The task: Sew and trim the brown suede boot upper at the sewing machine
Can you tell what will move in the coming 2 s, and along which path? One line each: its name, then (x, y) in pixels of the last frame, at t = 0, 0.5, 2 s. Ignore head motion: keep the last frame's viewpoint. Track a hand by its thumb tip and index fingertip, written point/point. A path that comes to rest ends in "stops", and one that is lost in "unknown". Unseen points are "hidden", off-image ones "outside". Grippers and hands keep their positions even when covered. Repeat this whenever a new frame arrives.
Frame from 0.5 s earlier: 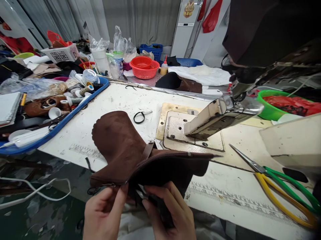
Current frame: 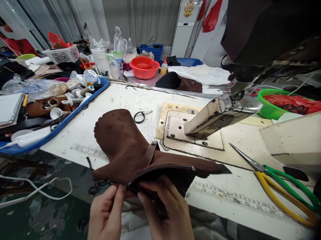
brown suede boot upper: (143, 160) (147, 156) (153, 152)
small black thread snips: (149, 196) (145, 182) (148, 173)
left hand: (124, 186)/(126, 204) (127, 178)/(128, 194) (130, 172)/(129, 185)
right hand: (144, 194)/(140, 187) (144, 180)/(139, 179) (143, 167)/(139, 168)

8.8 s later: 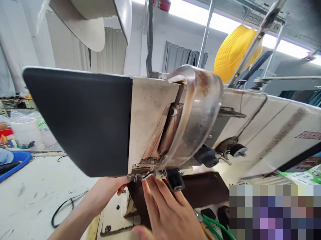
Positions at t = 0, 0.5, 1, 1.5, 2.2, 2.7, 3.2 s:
brown suede boot upper: (145, 200) (145, 207) (141, 210) (140, 208) (140, 206) (141, 214) (142, 212)
left hand: (132, 178)/(120, 185) (128, 178)/(117, 190) (130, 180)/(130, 184) (134, 180)/(130, 185) (131, 180)/(126, 189) (129, 179)/(126, 181) (135, 178)/(134, 191)
right hand: (136, 217)/(141, 182) (159, 227)/(148, 182) (153, 220)/(146, 183) (159, 201)/(147, 184) (158, 199)/(147, 184) (156, 235)/(145, 183) (155, 232)/(144, 180)

